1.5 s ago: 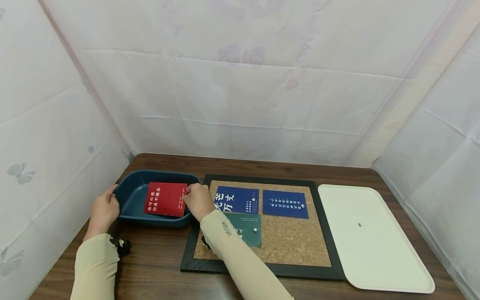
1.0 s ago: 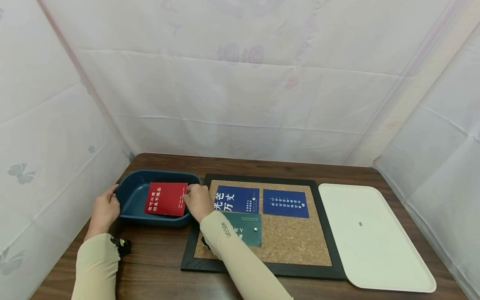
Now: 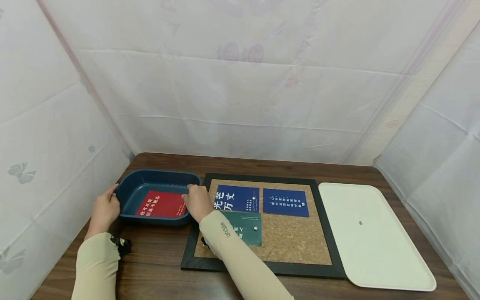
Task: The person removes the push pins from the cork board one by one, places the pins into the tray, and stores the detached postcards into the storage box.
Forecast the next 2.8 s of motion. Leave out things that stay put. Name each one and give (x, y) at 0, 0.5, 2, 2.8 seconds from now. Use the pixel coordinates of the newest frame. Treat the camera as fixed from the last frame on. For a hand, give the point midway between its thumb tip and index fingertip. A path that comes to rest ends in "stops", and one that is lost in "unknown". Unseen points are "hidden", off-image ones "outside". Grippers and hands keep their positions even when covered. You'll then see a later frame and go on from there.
left hand: (106, 189) (107, 189) (118, 178) (161, 175)
right hand: (177, 191) (177, 191) (181, 196) (212, 198)

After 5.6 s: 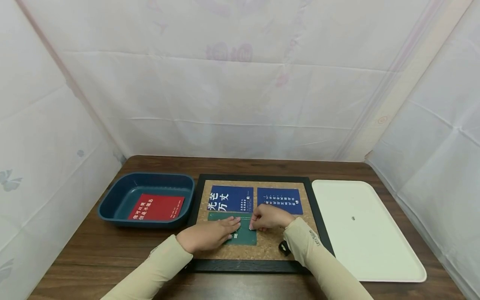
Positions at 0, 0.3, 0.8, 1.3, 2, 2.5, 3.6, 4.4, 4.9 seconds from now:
small metal push pin: (250, 228) (250, 229) (250, 229) (250, 228) (250, 228) (251, 226) (278, 217) (309, 214) (327, 213)
right hand: (245, 229) (245, 229) (245, 229) (245, 229) (245, 229) (246, 226) (276, 216) (306, 214) (324, 214)

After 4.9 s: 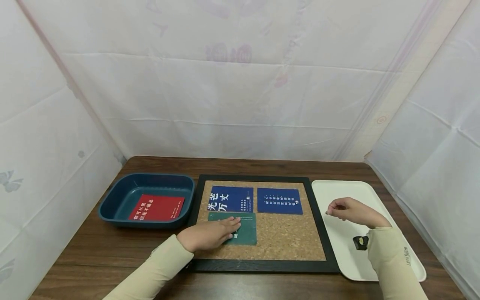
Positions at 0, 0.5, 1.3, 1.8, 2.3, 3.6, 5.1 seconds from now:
small metal push pin: (326, 213) (338, 214) (346, 216) (347, 216) (348, 218) (347, 214) hidden
right hand: (323, 214) (336, 216) (345, 219) (346, 219) (347, 220) (346, 214) (303, 198)

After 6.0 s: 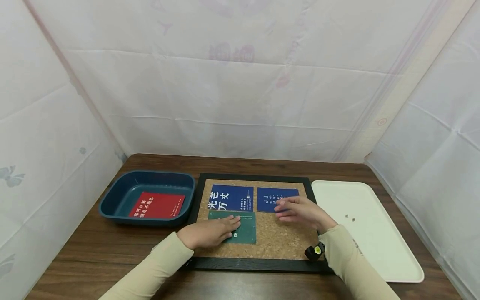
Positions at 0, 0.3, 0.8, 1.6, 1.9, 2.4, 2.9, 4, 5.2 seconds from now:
right hand: (273, 204) (264, 209) (253, 215) (253, 216) (253, 217) (253, 217) (253, 217) (250, 217) (247, 223)

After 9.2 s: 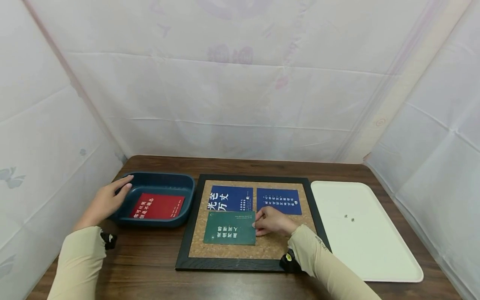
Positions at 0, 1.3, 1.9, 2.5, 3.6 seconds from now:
green postcard: (230, 228) (231, 227) (230, 229) (230, 229) (223, 215)
left hand: (125, 180) (103, 187) stops
right hand: (247, 225) (247, 225) (247, 225) (247, 224) (242, 211)

